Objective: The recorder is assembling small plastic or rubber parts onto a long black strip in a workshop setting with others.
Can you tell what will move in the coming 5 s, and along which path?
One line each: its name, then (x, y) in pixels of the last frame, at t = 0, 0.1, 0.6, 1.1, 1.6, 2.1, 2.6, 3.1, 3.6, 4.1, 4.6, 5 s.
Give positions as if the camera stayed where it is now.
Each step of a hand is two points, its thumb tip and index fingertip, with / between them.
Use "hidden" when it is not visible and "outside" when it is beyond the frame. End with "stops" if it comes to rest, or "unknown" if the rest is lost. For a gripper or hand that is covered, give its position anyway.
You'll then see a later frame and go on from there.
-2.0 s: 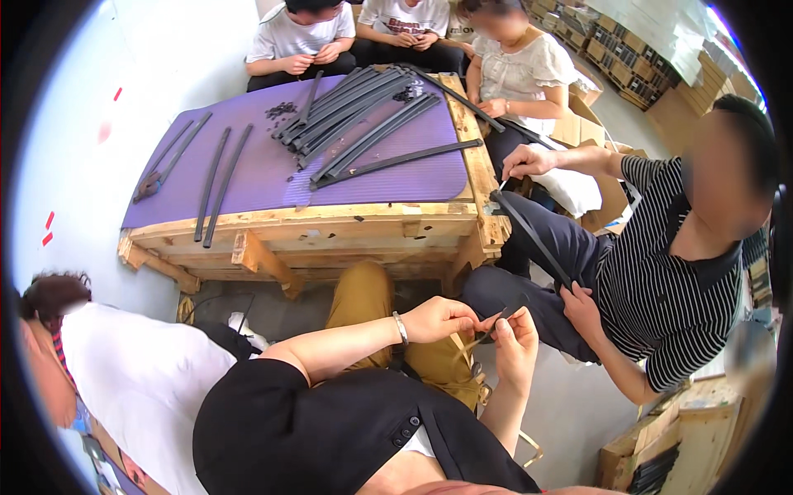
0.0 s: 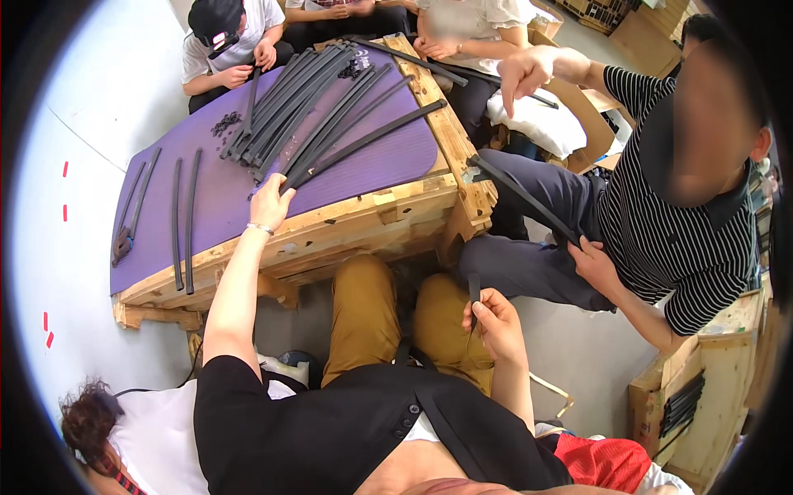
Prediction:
black adhesive tape strip: (475, 292) (477, 292) (477, 299) (468, 294) (463, 287) (448, 273) (442, 273) (448, 274) (451, 273) (456, 285) (461, 297) (455, 295)
long black strip: hidden hidden hidden hidden hidden (293, 126) (293, 126) (293, 126) (296, 118) (346, 148) (345, 173) (338, 174)
left hand: (292, 190)/(284, 185) (293, 187)/(284, 178) (298, 207)/(288, 188) (262, 200)/(259, 200) (257, 149)/(254, 152) (253, 129)/(250, 131) (258, 156)/(251, 151) (259, 150)/(255, 151) (274, 135)/(269, 143) (251, 203)/(251, 195) (258, 224)/(254, 212) (256, 228)/(247, 212)
right hand: (476, 304)/(474, 305) (480, 301)/(477, 303) (478, 305)/(477, 302) (471, 304)/(469, 302) (465, 300)/(465, 298) (450, 284)/(450, 284) (446, 284)/(446, 284) (451, 285)/(451, 286) (455, 288)/(456, 288) (459, 298)/(459, 298) (463, 308)/(462, 308) (459, 307)/(458, 307)

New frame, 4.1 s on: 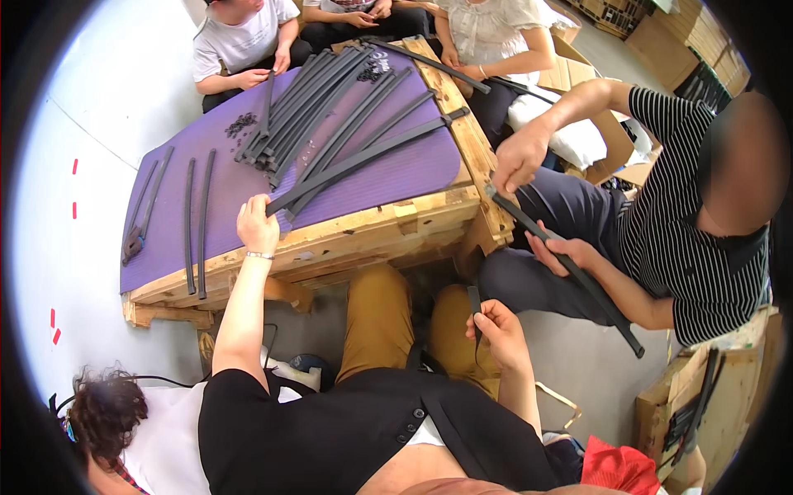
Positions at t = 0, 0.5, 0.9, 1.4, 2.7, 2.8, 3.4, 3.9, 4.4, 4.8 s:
black adhesive tape strip: (475, 302) (479, 314) (474, 312) (482, 311) (473, 297) (473, 296) (480, 297) (482, 302) (471, 312) (494, 339)
long black strip: (365, 156) (365, 182) (357, 183) (342, 193) (316, 111) (320, 109) (296, 145) stops
long black strip: hidden hidden hidden hidden (420, 59) (420, 59) (420, 59) (425, 66) (447, 14) (356, 70)
left hand: (267, 210)/(267, 202) (274, 230)/(270, 219) (271, 235)/(263, 219) (275, 239)/(254, 204) (279, 168)/(265, 163) (278, 168)/(262, 161) (388, 106)/(385, 101) (461, 90)/(464, 88) (442, 24)/(450, 9) outside
right hand: (477, 315)/(477, 315) (481, 326)/(480, 325) (477, 324)/(476, 324) (483, 324)/(482, 322) (476, 308)/(475, 308) (476, 307)/(476, 307) (482, 307)/(481, 307) (482, 312)/(480, 313) (473, 323)/(472, 323) (495, 350)/(495, 350)

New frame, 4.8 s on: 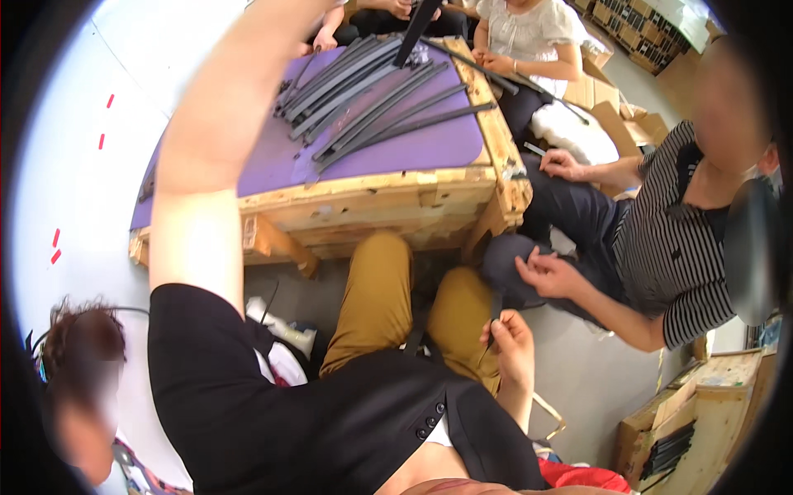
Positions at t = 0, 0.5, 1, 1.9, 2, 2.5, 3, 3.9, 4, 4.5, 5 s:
black adhesive tape strip: (496, 309) (548, 324) (547, 325) (528, 314) (530, 321) (528, 322) (527, 326) (531, 334) (530, 334) (516, 328) (500, 322)
long black strip: (419, 25) (425, 318) (415, 331) (401, 334) (401, 334) (401, 334) (401, 334) (463, 318) (462, 318) (460, 318) (439, 322)
left hand: outside (476, 304)/(477, 302) (472, 319)/(467, 316) (286, 159)/(285, 156) (301, 159)/(299, 156) (274, 150)/(273, 149) (342, 166)/(342, 162) (491, 313)/(489, 310) (491, 313)/(490, 309) (493, 311)/(492, 307) (483, 302)/(483, 299)
right hand: (495, 321)/(495, 321) (544, 335)/(543, 333) (546, 335)/(543, 335) (527, 325)/(527, 325) (529, 330)/(529, 330) (529, 332)/(528, 334) (527, 335)/(526, 337) (524, 337)/(522, 340) (523, 337)/(521, 340) (516, 337)/(515, 340) (504, 328)/(499, 335)

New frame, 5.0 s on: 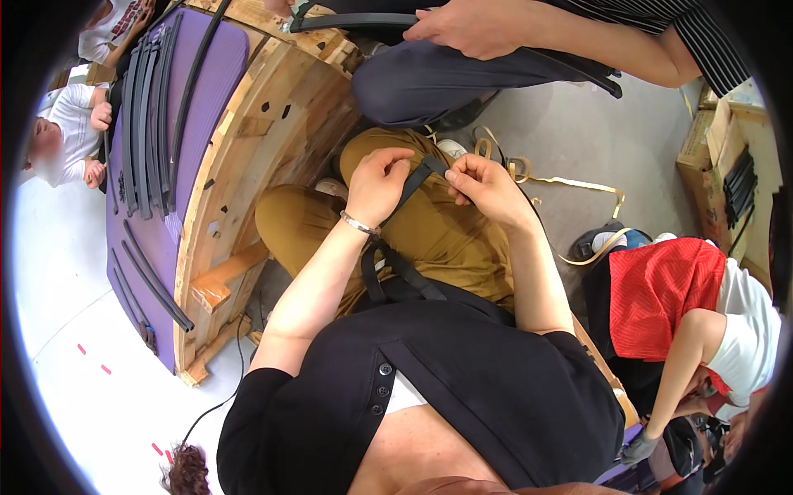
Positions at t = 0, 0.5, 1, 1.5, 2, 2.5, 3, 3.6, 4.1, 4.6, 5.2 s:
black adhesive tape strip: (440, 168) (436, 169) (432, 170) (431, 168) (431, 169) (432, 171) (424, 168) (422, 166) hidden hidden hidden
long black strip: (399, 202) (390, 215) (386, 220) (368, 239) (361, 244) (362, 246) (365, 238) (365, 240) (323, 261) (182, 273) (357, 231)
left hand: (403, 161)/(405, 155) (412, 155)/(415, 157) (420, 156)/(417, 160) (419, 150)/(415, 156) (428, 158)/(419, 168) (424, 164)/(425, 165) (411, 158)/(415, 166) (415, 160)/(414, 174) (331, 125)/(335, 148) (60, 287)/(78, 289) (244, 302)/(255, 295)
right hand: (449, 173)/(452, 183) (442, 170)/(448, 182) (435, 170)/(445, 184) (434, 168)/(445, 180) (433, 170)/(444, 181) (435, 173)/(445, 181) (429, 174)/(437, 181) (426, 172)/(434, 177) (452, 150)/(457, 156) (482, 144)/(487, 156) (507, 135)/(508, 147)

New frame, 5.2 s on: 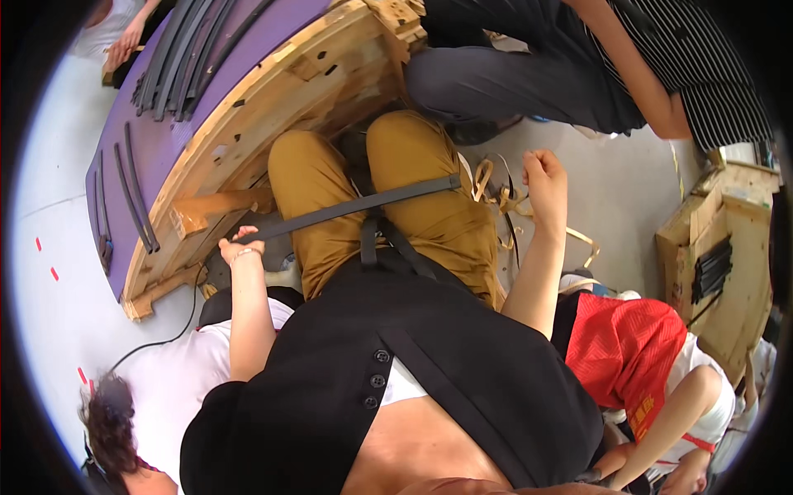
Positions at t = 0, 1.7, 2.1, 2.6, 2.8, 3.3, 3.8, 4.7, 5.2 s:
black adhesive tape strip: hidden (497, 165) (515, 180) (510, 177) (506, 177) (496, 186) (493, 195) (475, 174) (467, 187)
long black strip: (351, 207) (450, 182) (450, 182) (450, 182) (450, 182) (450, 182) (450, 182) (450, 182) (440, 182)
left hand: (218, 240)/(232, 236) (333, 131)/(331, 129) (449, 188)/(451, 179) (451, 185)/(455, 173) (451, 185)/(455, 171) (468, 171)/(472, 159) (483, 178)/(479, 170) (464, 148)/(463, 141) (439, 177)/(431, 168)
right hand: (528, 153)/(526, 163) (508, 170)/(512, 172) (512, 184)/(516, 187) (509, 181)/(515, 186) (506, 181)/(510, 183) (502, 189)/(498, 182) (499, 190)/(492, 182) (477, 171)/(480, 174) (471, 186)/(471, 194)

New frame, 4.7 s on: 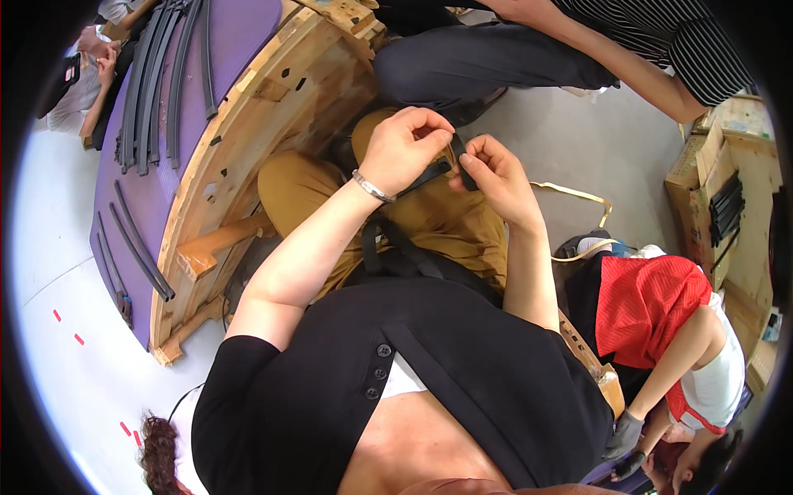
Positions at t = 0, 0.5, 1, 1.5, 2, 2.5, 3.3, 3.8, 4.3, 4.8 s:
black adhesive tape strip: (462, 161) (460, 174) (444, 168) (442, 167) (448, 158) (468, 135) (444, 130) (444, 125) (445, 126) (452, 130)
long black strip: (415, 182) (431, 173) (430, 171) (430, 171) (391, 193) (388, 190) (362, 193) (370, 185) (369, 189) (371, 197)
left hand: (445, 136)/(443, 128) (428, 169)/(420, 160) (431, 171)/(428, 162) (432, 171)/(428, 160) (446, 156)/(437, 155) (460, 132)/(457, 136) (432, 122)/(425, 126) (436, 118)/(432, 122) (437, 133)/(437, 130) (441, 137)/(441, 133)
right hand: (463, 157)/(467, 159) (463, 172)/(465, 180) (448, 170)/(453, 181) (447, 165)/(452, 178) (449, 157)/(449, 172) (466, 157)/(477, 159) (440, 142)/(457, 140) (446, 137)/(459, 143) (450, 133)/(456, 145) (455, 135)/(459, 147)

